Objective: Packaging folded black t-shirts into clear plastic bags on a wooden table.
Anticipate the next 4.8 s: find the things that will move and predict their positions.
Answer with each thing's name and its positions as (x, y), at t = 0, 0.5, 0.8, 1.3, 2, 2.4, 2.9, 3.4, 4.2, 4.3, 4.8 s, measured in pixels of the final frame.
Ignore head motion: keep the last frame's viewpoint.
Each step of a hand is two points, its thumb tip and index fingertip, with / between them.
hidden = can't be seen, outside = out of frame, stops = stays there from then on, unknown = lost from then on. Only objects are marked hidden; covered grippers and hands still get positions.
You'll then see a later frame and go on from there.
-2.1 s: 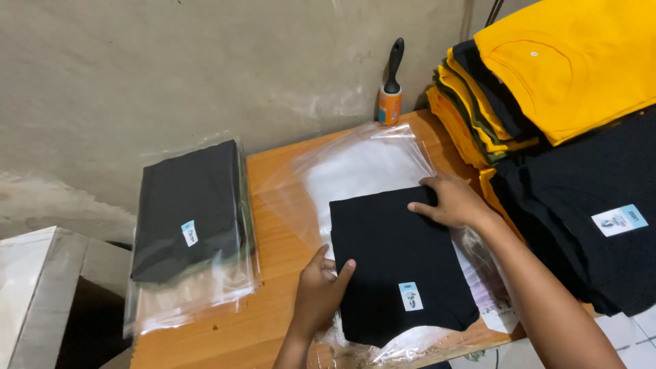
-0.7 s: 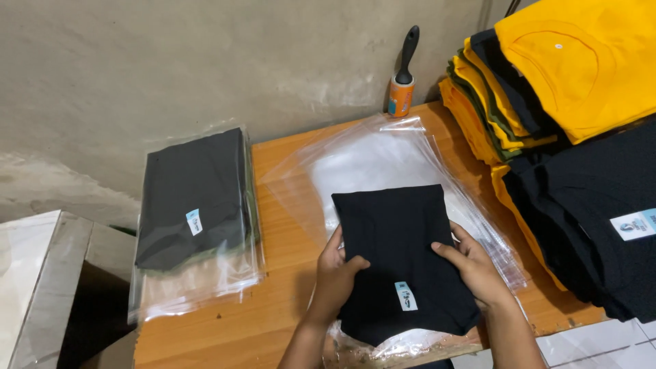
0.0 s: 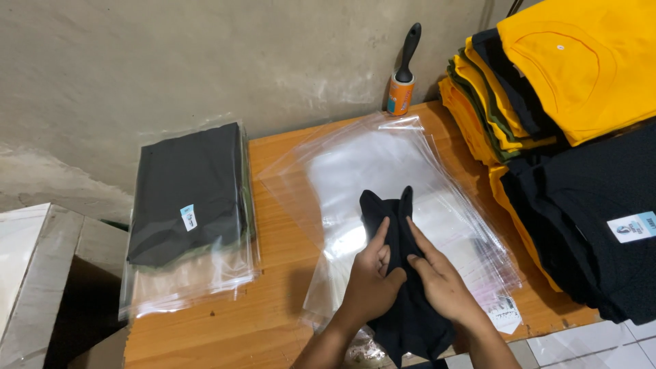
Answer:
folded black t-shirt: (402, 272) (409, 277) (413, 275) (393, 301) (448, 276) (438, 272) (447, 266) (497, 283) (451, 337) (444, 337) (429, 339)
clear plastic bag: hidden hidden hidden hidden (357, 209) (366, 211) (340, 177) (389, 152) (373, 225) (372, 231) (370, 238)
left hand: (398, 271)/(386, 214) (415, 292)/(398, 221) (430, 281)/(410, 216) (363, 237)/(355, 213) (317, 162)/(310, 147) (301, 165)/(287, 156) (279, 141)/(284, 138) (355, 160)/(372, 152) (384, 265)/(401, 251) (381, 270)/(401, 256) (375, 266)/(394, 258)
right hand: (412, 255)/(408, 216) (397, 287)/(415, 223) (417, 291)/(423, 228) (432, 347)/(401, 275) (452, 279)/(450, 253) (447, 278)/(439, 255) (450, 286)/(453, 259) (499, 306)/(502, 280) (458, 318)/(463, 294) (448, 316)/(456, 293) (430, 319)/(428, 285)

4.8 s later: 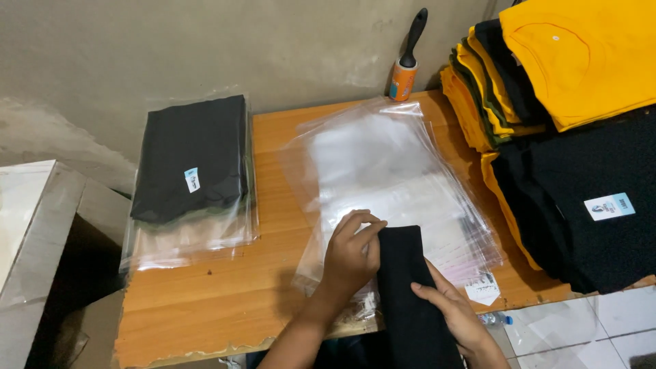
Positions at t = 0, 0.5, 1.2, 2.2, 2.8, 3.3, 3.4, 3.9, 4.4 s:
folded black t-shirt: (412, 301) (411, 297) (406, 252) (437, 242) (378, 231) (385, 227) (388, 227) (395, 236) (405, 233)
clear plastic bag: (364, 205) (372, 206) (393, 212) (448, 212) (384, 226) (387, 227) (390, 227) (395, 236) (401, 236)
left hand: (367, 231)/(385, 224) (369, 224)/(373, 217) (424, 301)/(435, 293) (383, 222)/(367, 200) (332, 181)/(372, 182) (327, 184)/(365, 189) (325, 187)/(361, 193) (330, 187)/(357, 189) (306, 166)/(316, 179)
right hand: (414, 282)/(415, 255) (414, 279)/(412, 249) (418, 227)/(412, 213) (431, 201)/(428, 181) (372, 210)/(387, 170) (362, 267)/(367, 224) (357, 267)/(357, 231) (349, 222)/(345, 187) (358, 221)/(363, 185)

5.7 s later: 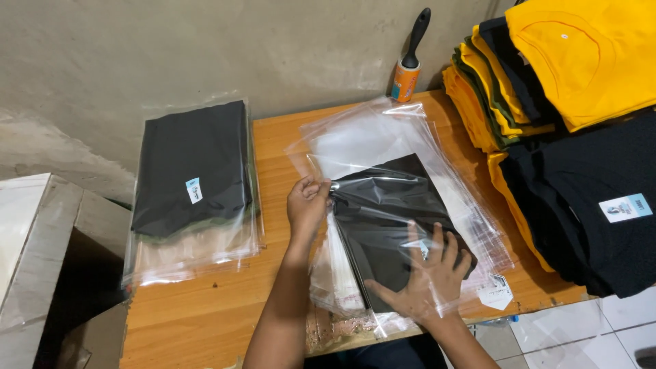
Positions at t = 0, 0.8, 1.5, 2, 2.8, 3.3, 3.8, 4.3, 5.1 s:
folded black t-shirt: (398, 228) (389, 232) (392, 234) (379, 242) (376, 242) (378, 242) (381, 229) (391, 190) (148, 109)
clear plastic bag: (395, 234) (389, 237) (396, 242) (381, 250) (379, 252) (380, 253) (385, 241) (391, 164) (141, 128)
left hand: (328, 179)/(315, 176) (310, 175)/(308, 168) (358, 250)/(330, 219) (339, 251)/(311, 226) (320, 259)/(304, 233) (330, 322)/(329, 325) (312, 286)/(317, 289) (233, 135)/(228, 131) outside
right hand: (369, 283)/(413, 221) (378, 307)/(406, 244) (466, 232)/(465, 248) (434, 266)/(449, 244) (467, 280)/(468, 258) (455, 292)/(458, 287) (470, 253)/(471, 249) (581, 117)/(593, 108) (244, 140)/(244, 143)

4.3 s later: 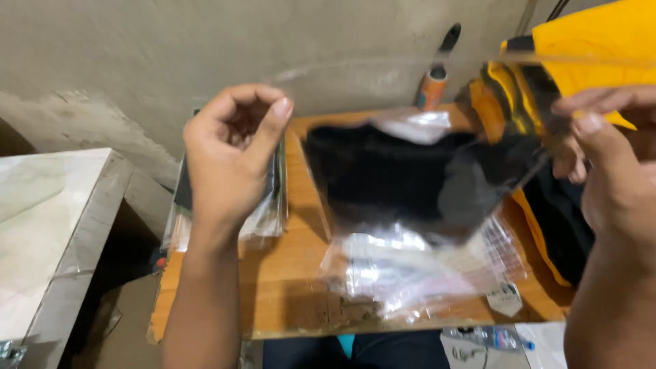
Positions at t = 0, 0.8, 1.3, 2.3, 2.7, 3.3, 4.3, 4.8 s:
folded black t-shirt: (410, 179) (209, 92) (233, 150) stops
clear plastic bag: (412, 154) (202, 106) (235, 163) stops
folded black t-shirt: (630, 210) (630, 210) (630, 210) (630, 210) outside outside (471, 231) (410, 222)
left hand: (287, 103)/(282, 101) (78, 132)/(72, 142) (138, 227)/(145, 219) (209, 192)/(197, 188) (437, 216)/(438, 205) (572, 250)/(572, 239) (414, 244)/(420, 236) (363, 217)/(349, 210)
right hand: (585, 115)/(598, 108) (289, 117)/(288, 120) (295, 218)/(295, 211) (427, 189)/(425, 176) outside outside (511, 180)/(505, 156) (450, 183)/(462, 164)

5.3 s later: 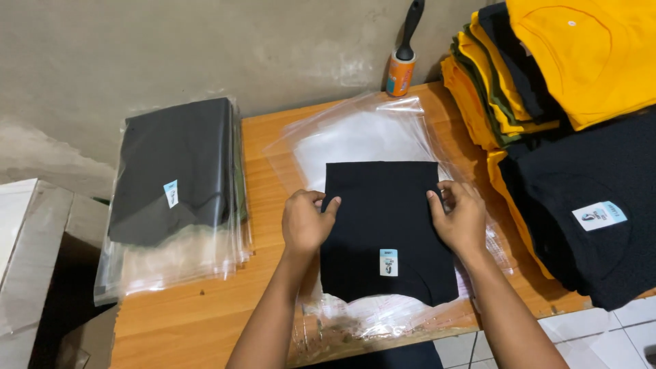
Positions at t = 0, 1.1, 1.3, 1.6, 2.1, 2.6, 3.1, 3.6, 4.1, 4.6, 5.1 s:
folded black t-shirt: (386, 231) (393, 223) (392, 226) (388, 228) (385, 230) (386, 241) (399, 256) (394, 267) (401, 289) (467, 292) (474, 295)
clear plastic bag: hidden hidden hidden hidden hidden hidden hidden hidden hidden (368, 194) (333, 170)
left hand: (333, 202)/(323, 198) (379, 198)/(362, 173) (374, 199)/(353, 174) (339, 207)/(325, 197) (337, 210)/(327, 207) (362, 222)/(344, 180) (384, 242)/(378, 193) (359, 201)/(336, 179) (383, 214)/(379, 192) (306, 144)/(290, 136) (269, 79)/(274, 79)
right hand: (431, 194)/(439, 188) (398, 205)/(408, 173) (399, 203)/(410, 175) (433, 214)/(451, 201) (419, 221)/(438, 216) (409, 229)/(422, 186) (379, 236)/(399, 191) (400, 272)/(396, 211) (395, 265)/(382, 238) (477, 281)/(468, 262) (486, 282)/(481, 267)

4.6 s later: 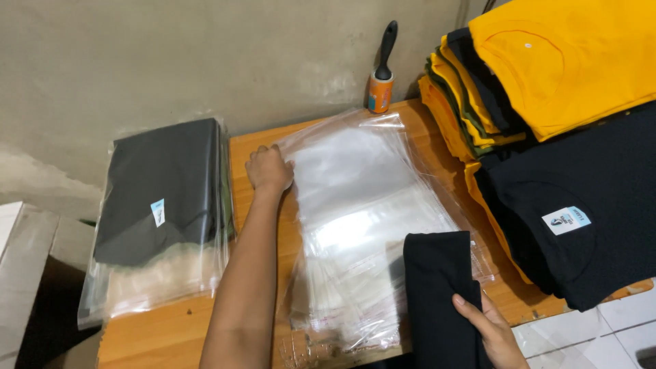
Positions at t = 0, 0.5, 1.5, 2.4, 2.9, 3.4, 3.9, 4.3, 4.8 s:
folded black t-shirt: (445, 305) (449, 307) (447, 334) (410, 335) (371, 300) (360, 281) (355, 273) (363, 266) (391, 244)
clear plastic bag: (354, 210) (316, 188) (325, 255) (338, 247) (345, 228) (332, 222) (330, 215) (351, 244) (397, 223)
left hand: (292, 162)/(276, 155) (252, 102)/(257, 103) (374, 312)/(359, 269) (361, 312)/(388, 301) (310, 243)/(254, 239) (329, 264)/(312, 245) (344, 249)/(326, 231) (379, 318)/(357, 271) (357, 316)/(300, 252)
right hand: (456, 294)/(448, 275) (465, 294)/(461, 279) (463, 325)/(456, 304) (406, 302)/(400, 288) (370, 265)/(362, 252) (357, 250)/(351, 241) (363, 240)/(358, 229) (365, 227)/(358, 228) (402, 219)/(402, 198)

